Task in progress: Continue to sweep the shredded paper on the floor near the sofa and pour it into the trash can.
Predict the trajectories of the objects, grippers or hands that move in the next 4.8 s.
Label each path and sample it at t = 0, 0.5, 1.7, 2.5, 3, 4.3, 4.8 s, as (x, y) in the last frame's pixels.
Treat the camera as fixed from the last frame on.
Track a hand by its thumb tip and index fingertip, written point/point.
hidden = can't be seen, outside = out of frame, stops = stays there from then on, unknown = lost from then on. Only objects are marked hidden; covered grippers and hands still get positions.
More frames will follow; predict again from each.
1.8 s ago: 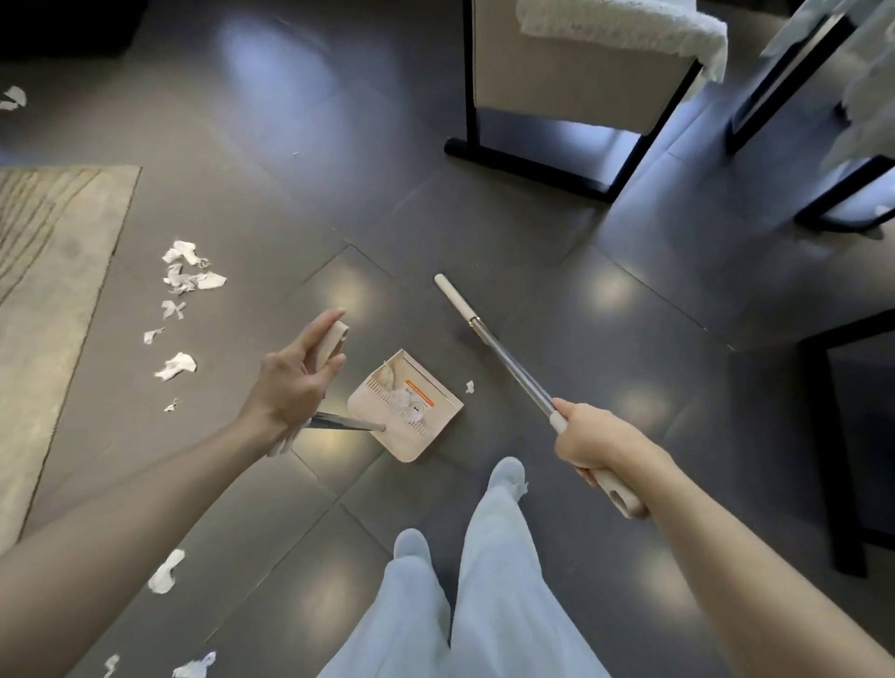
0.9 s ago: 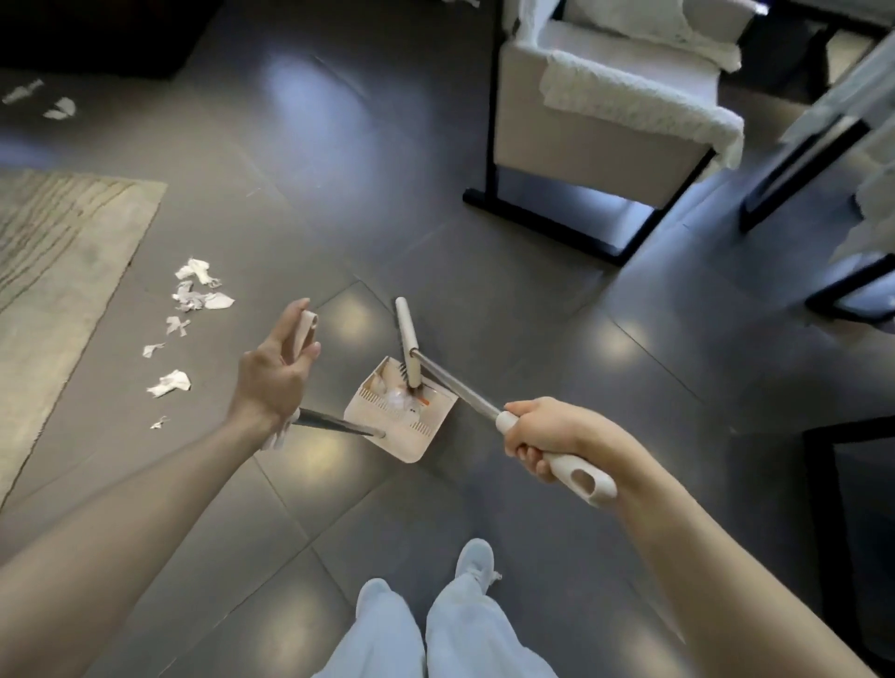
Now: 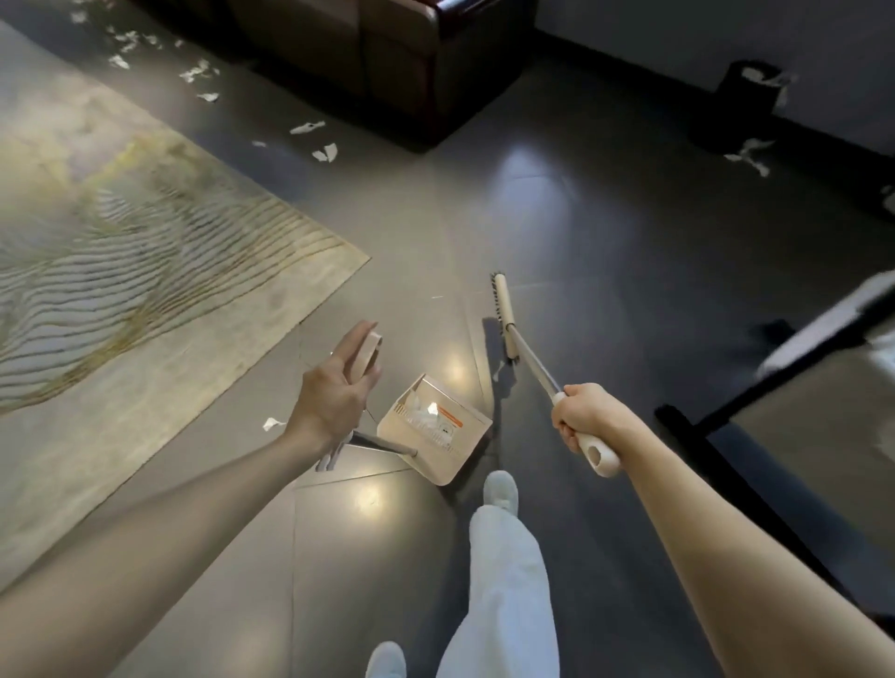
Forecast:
long-handled broom: (534, 363) (515, 270) (292, 341) (93, 516) (73, 521) (267, 405) (274, 358)
long-handled beige dustpan: (432, 431) (461, 300) (208, 520) (52, 592) (31, 599) (188, 442) (167, 447)
pile of shredded white paper: (336, 377) (336, 377) (336, 377) (47, 532) hidden hidden hidden
left hand: (378, 362)/(376, 320) (415, 273)/(416, 233) (61, 585)/(23, 547) outside outside (109, 417)/(83, 378) (84, 432)/(52, 392)
right hand: (565, 424)/(555, 406) (538, 311)/(531, 315) (337, 368)/(335, 369) (144, 549)/(146, 545) (144, 533)/(144, 531) (352, 407)/(327, 411) (340, 376)/(322, 361)

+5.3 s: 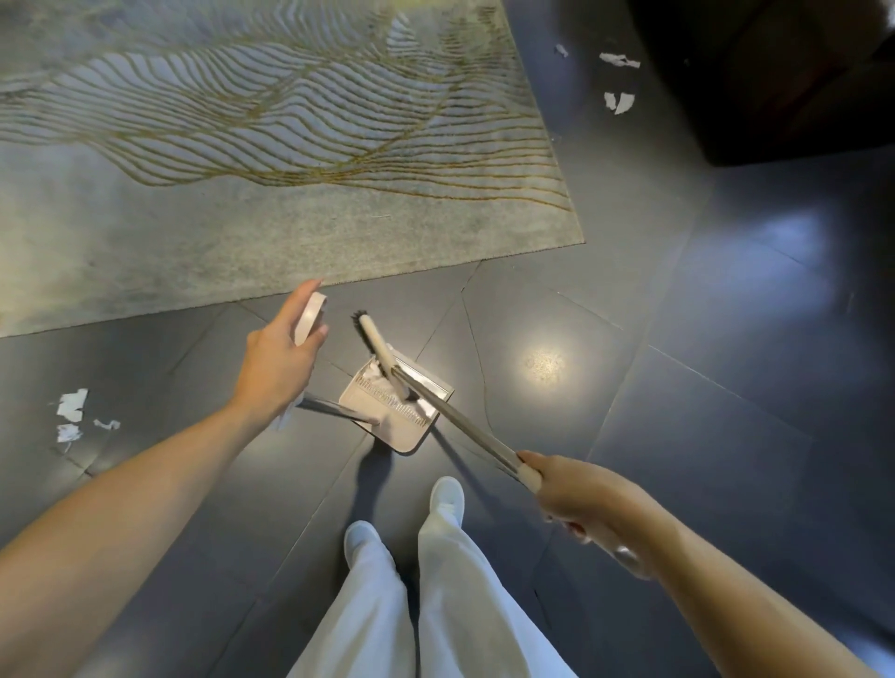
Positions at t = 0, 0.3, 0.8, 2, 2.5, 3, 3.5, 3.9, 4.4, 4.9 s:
long-handled broom: (461, 422) (413, 399) (218, 414) outside outside outside outside outside outside outside
long-handled beige dustpan: (393, 405) (330, 418) (96, 553) outside outside outside outside outside outside outside
crumpled white paper scrap: (71, 404) (71, 404) (71, 404) (71, 404) outside hidden hidden hidden hidden hidden
left hand: (323, 324)/(323, 277) (222, 385)/(206, 338) outside outside outside outside outside outside outside outside
right hand: (547, 502)/(507, 452) (534, 470)/(482, 415) (324, 444)/(292, 408) outside outside outside outside outside outside outside

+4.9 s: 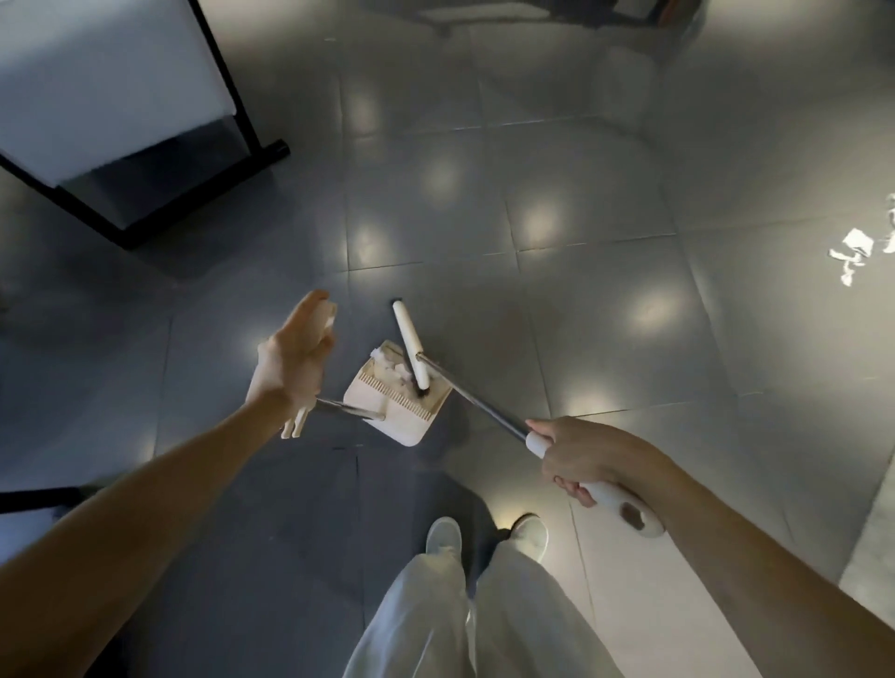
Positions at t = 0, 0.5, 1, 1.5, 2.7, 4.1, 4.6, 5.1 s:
long-handled broom: (475, 400) (732, 242) outside outside outside (879, 84) outside outside
long-handled beige dustpan: (396, 397) (639, 221) outside outside outside (880, 30) outside outside
torn white paper piece: (857, 242) (857, 242) (857, 242) (857, 242) (823, 212) hidden hidden hidden
left hand: (324, 331)/(330, 294) (580, 140)/(596, 106) outside outside outside outside outside outside
right hand: (554, 473)/(522, 416) (797, 328)/(757, 279) outside outside outside (863, 98)/(854, 107) outside outside

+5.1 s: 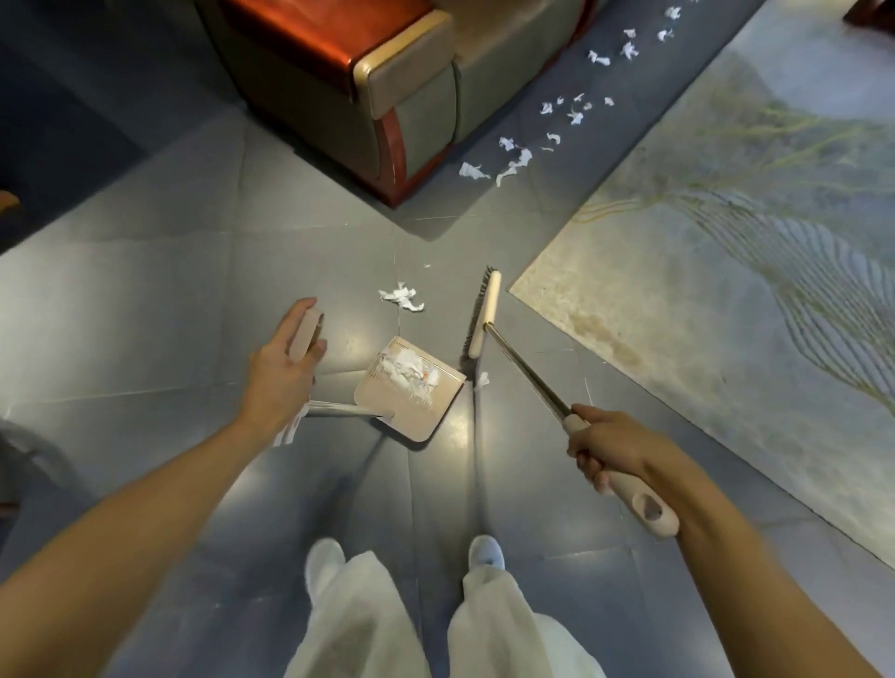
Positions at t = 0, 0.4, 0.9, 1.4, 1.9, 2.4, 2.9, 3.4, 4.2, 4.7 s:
long-handled broom: (531, 375) (421, 337) (334, 242) (382, 205) (376, 220) (306, 216) (365, 164) (498, 85) (466, 122) (353, 157)
long-handled beige dustpan: (408, 391) (266, 293) (219, 205) (234, 165) (232, 159) (242, 165) (299, 125) (403, 54) (382, 71) (240, 145)
twisted white paper clump: (401, 296) (401, 296) (401, 296) (401, 296) (401, 296) (351, 276) hidden hidden hidden hidden
left hand: (320, 336)/(321, 298) (216, 222)/(221, 185) (185, 138)/(196, 113) (210, 109)/(223, 89) (227, 118)/(238, 96) (257, 113)/(269, 87) (290, 68)/(298, 46) outside (307, 21)/outside (183, 93)/(189, 74)
right hand: (573, 451)/(555, 413) (415, 402)/(411, 405) (325, 289)/(329, 286) (368, 251)/(395, 240) (370, 271)/(390, 257) (302, 268)/(328, 251) (359, 224)/(381, 202) (508, 133)/(515, 120) (490, 155)/(488, 148) (359, 196)/(374, 188)

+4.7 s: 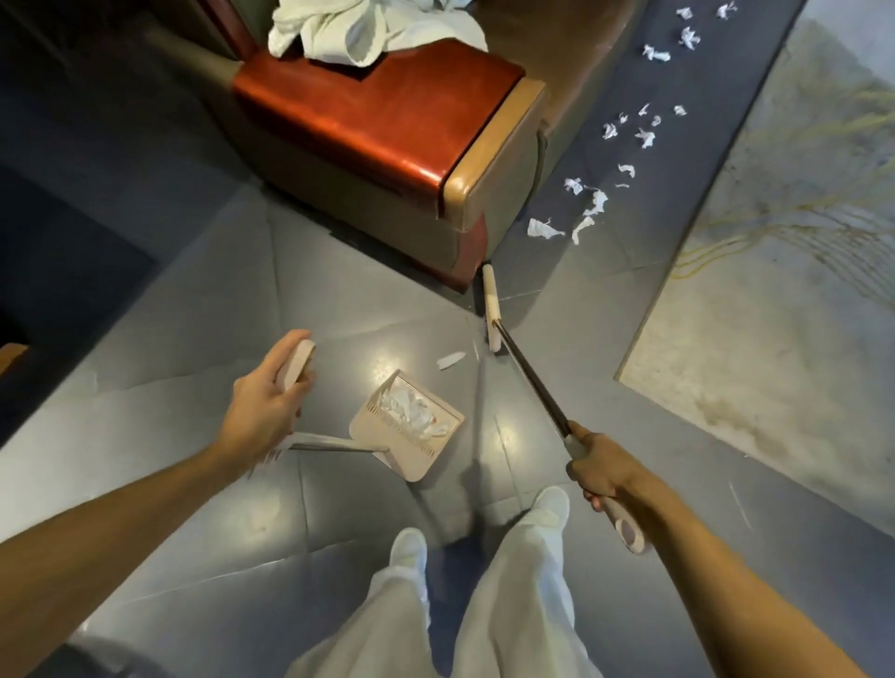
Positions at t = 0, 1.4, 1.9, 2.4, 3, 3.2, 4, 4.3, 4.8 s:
long-handled broom: (531, 377) (756, 166) (709, 92) (705, 124) (847, 25) outside outside outside outside
long-handled beige dustpan: (406, 428) (658, 177) (654, 90) (658, 91) (746, 28) (769, 6) outside outside outside
left hand: (313, 371)/(314, 335) (600, 110)/(601, 82) (608, 37)/(618, 6) (628, 18)/outside outside outside outside outside outside
right hand: (572, 461)/(568, 419) (788, 245)/(768, 212) (753, 132)/(736, 127) (791, 158)/(751, 157) outside/(894, 51) outside (831, 2)/(808, 10) outside/(816, 2) outside

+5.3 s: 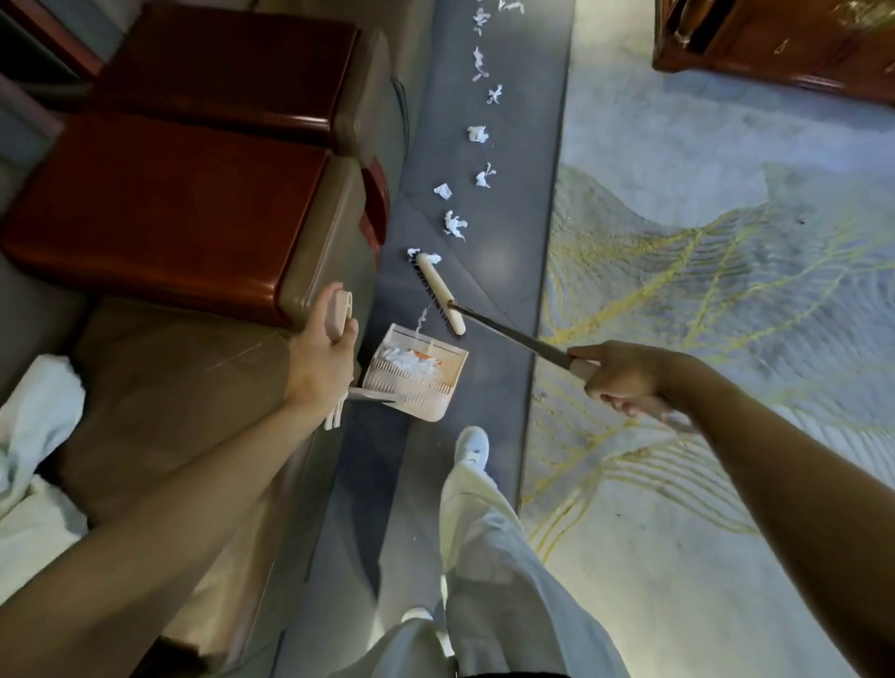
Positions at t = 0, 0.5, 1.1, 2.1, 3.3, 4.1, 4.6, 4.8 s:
long-handled broom: (515, 337) (508, 139) (476, 114) (570, 49) (554, 42) (586, 111) (509, 184) (480, 230)
long-handled beige dustpan: (413, 375) (438, 195) (437, 115) (490, 57) (508, 23) (491, 118) (438, 232) (409, 251)
left hand: (353, 319)/(343, 285) (377, 152)/(371, 124) (390, 82)/(384, 60) (447, 19)/(441, 1) outside (440, 79)/(432, 57) (370, 198)/(365, 174) (360, 215)/(351, 191)
right hand: (595, 388)/(562, 362) (551, 178)/(543, 188) (518, 139)/(509, 147) (638, 69)/(616, 64) (615, 45)/(588, 52) (660, 136)/(631, 125) (567, 210)/(553, 202) (543, 267)/(535, 268)

